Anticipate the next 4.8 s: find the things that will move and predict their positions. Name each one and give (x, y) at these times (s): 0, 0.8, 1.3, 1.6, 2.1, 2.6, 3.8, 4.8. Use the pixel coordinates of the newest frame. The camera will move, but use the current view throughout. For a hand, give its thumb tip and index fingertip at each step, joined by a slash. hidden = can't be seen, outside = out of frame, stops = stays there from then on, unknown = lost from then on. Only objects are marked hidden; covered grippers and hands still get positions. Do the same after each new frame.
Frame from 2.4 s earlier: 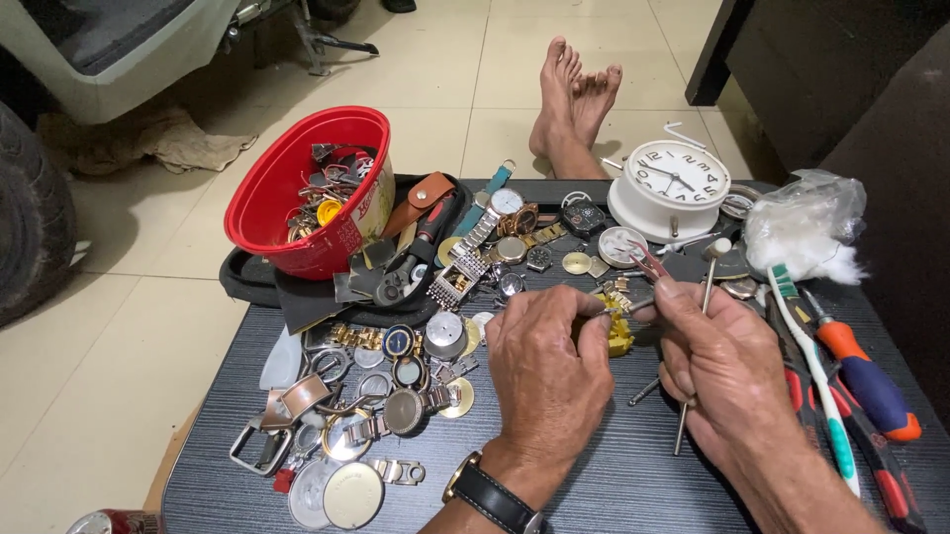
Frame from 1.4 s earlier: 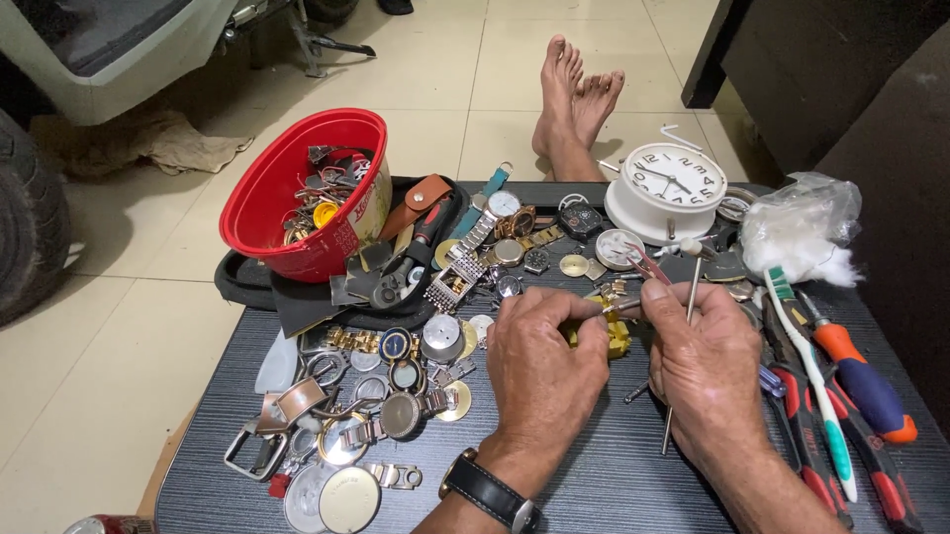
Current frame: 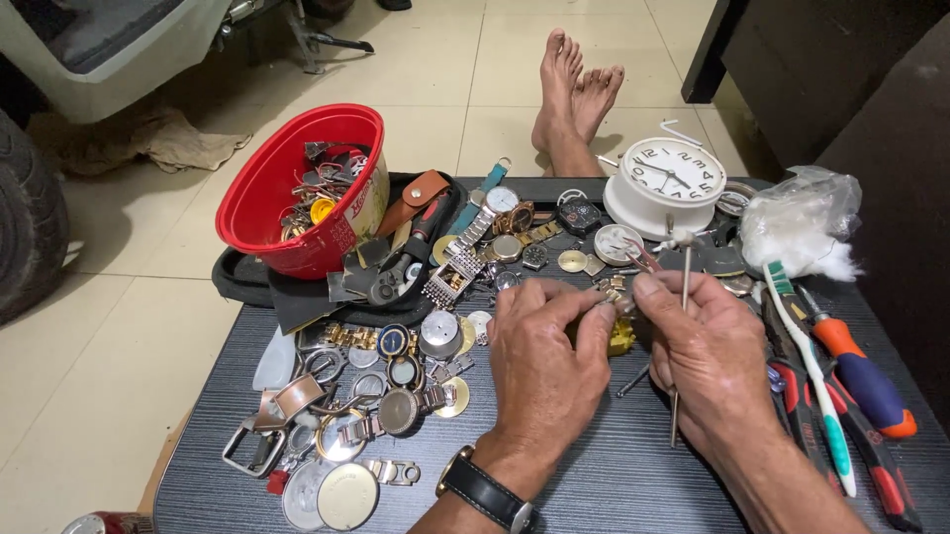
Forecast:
small watchmaker's hammer: (686, 285) (708, 288) (706, 286) (707, 287) (710, 288) (705, 283) (681, 285) (698, 284)
right hand: (647, 289)/(648, 281) (659, 289)/(671, 293) (656, 290)/(667, 292) (653, 293)/(664, 295) (654, 292)/(666, 297) (643, 291)/(661, 297) (647, 300)/(638, 303) (655, 298)/(649, 293)

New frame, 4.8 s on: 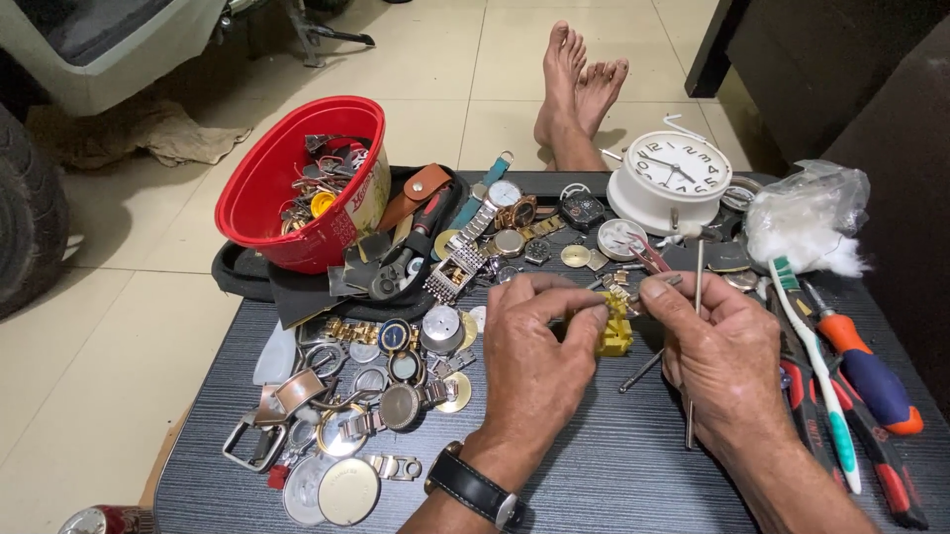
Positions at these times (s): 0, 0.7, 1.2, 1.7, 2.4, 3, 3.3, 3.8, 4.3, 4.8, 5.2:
small watchmaker's hammer: (699, 277) (696, 278) (693, 279) (693, 277) (689, 278) (647, 267) (703, 273) (687, 279) (654, 282) stops
two-tone metal watch band: (623, 300) (620, 299) (619, 299) (619, 299) (619, 299) (605, 292) (620, 299) (621, 296) (611, 292) stops
left hand: (597, 315)/(602, 310) (599, 311)/(601, 306) (600, 321)/(601, 318) (602, 318)/(602, 317) (600, 319)/(603, 317) (596, 321)/(603, 312) (595, 312)/(596, 310) (582, 295)/(581, 295) (575, 301)/(578, 296) (577, 301)/(578, 300) (586, 310)/(588, 306)
right hand: (655, 291)/(649, 286) (650, 291)/(646, 284) (645, 292)/(643, 286) (644, 293)/(642, 292) (638, 298)/(639, 297) (622, 298)/(620, 282) (658, 283)/(655, 268) (650, 299)/(651, 301) (637, 308)/(647, 311) stops

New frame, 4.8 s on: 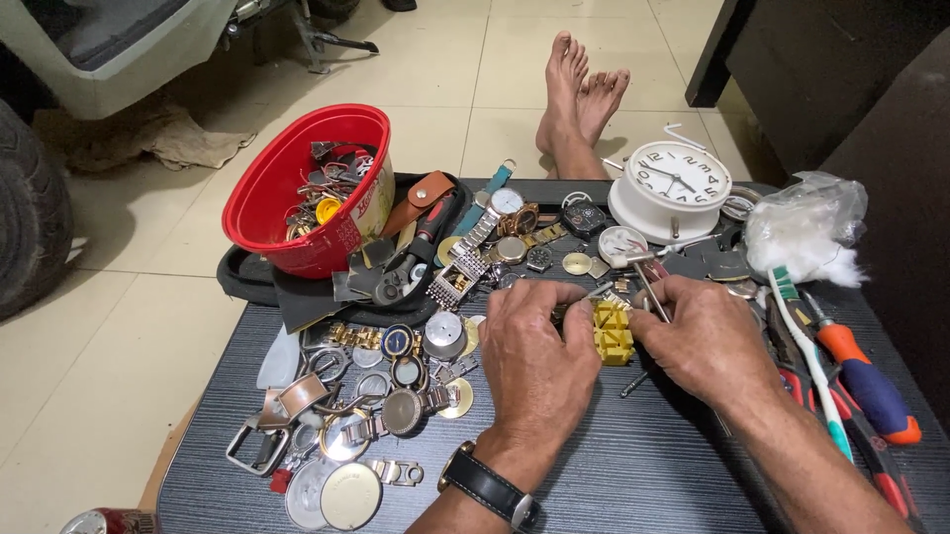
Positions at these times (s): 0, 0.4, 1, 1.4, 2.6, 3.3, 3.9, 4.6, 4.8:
small watchmaker's hammer: (650, 291) (652, 286) (675, 283) (648, 291) (639, 287) (651, 286) stops
right hand: (638, 321)/(644, 319) (638, 317)/(644, 319) (644, 303)/(645, 307) (639, 310)/(641, 327) (625, 323)/(619, 300) (629, 316)/(623, 304) stops

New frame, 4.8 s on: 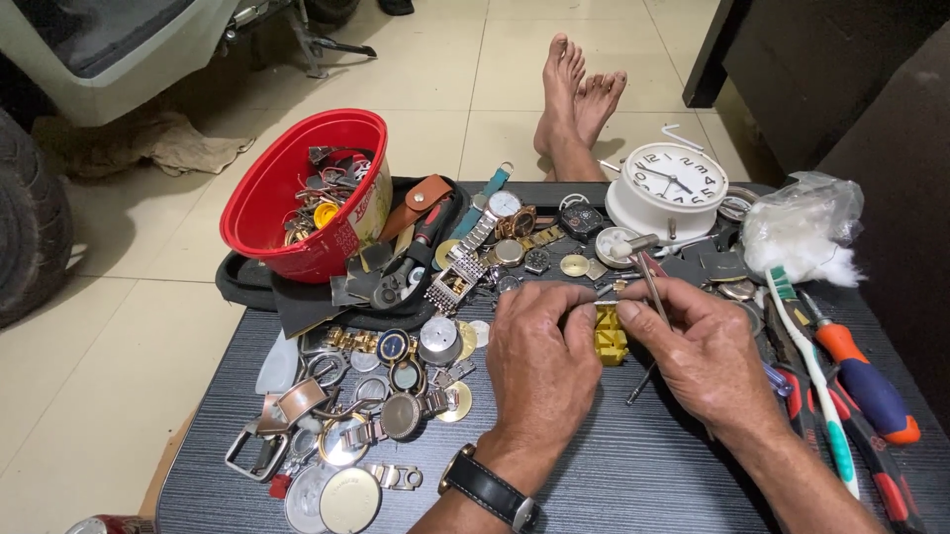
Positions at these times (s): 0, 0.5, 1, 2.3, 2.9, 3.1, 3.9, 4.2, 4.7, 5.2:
small watchmaker's hammer: (652, 288) (665, 282) (667, 284) (663, 284) (667, 285) (666, 287) (664, 291) (679, 284) stops
left hand: (582, 312)/(593, 307) (595, 307)/(592, 299) (591, 304)/(590, 302) (605, 320)/(615, 301) (605, 324)/(622, 300) (609, 315)/(618, 302) (601, 313)/(598, 290) (598, 312)/(598, 298) (596, 318)/(597, 311) (587, 315)/(591, 307)
right hand: (625, 318)/(620, 301) (633, 310)/(630, 288) (632, 308)/(633, 290) (630, 307)/(624, 281) (638, 310)/(622, 291) (640, 309)/(619, 294) (633, 314)/(621, 300) (645, 305)/(626, 296) (640, 313)/(627, 295) (639, 312)/(626, 297)

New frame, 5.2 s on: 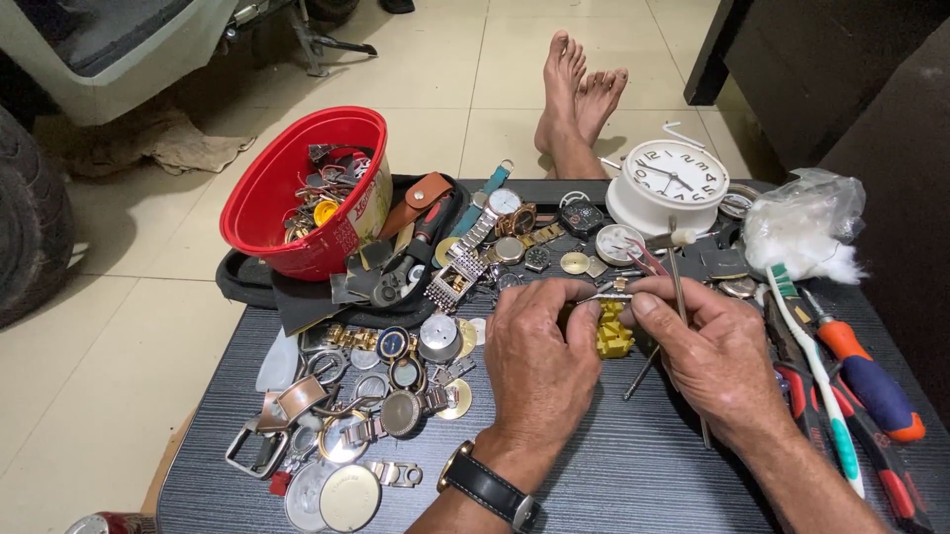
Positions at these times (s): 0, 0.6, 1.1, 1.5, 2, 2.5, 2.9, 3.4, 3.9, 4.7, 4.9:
small watchmaker's hammer: (677, 283) (671, 284) (661, 287) (661, 289) (670, 286) (716, 269) (701, 278) (681, 284) (693, 282) stops
two-tone metal watch band: (615, 294) (614, 293) (611, 296) (610, 298) (614, 302) (601, 305) (598, 308) (610, 306) stops
right hand: (640, 308)/(626, 293) (637, 307)/(628, 299) (632, 315)/(622, 301) (630, 316)/(620, 305) (637, 311)/(633, 284) (667, 273)/(671, 289) (656, 277)/(654, 289) (645, 300)/(638, 294) (652, 286)/(646, 289) stops

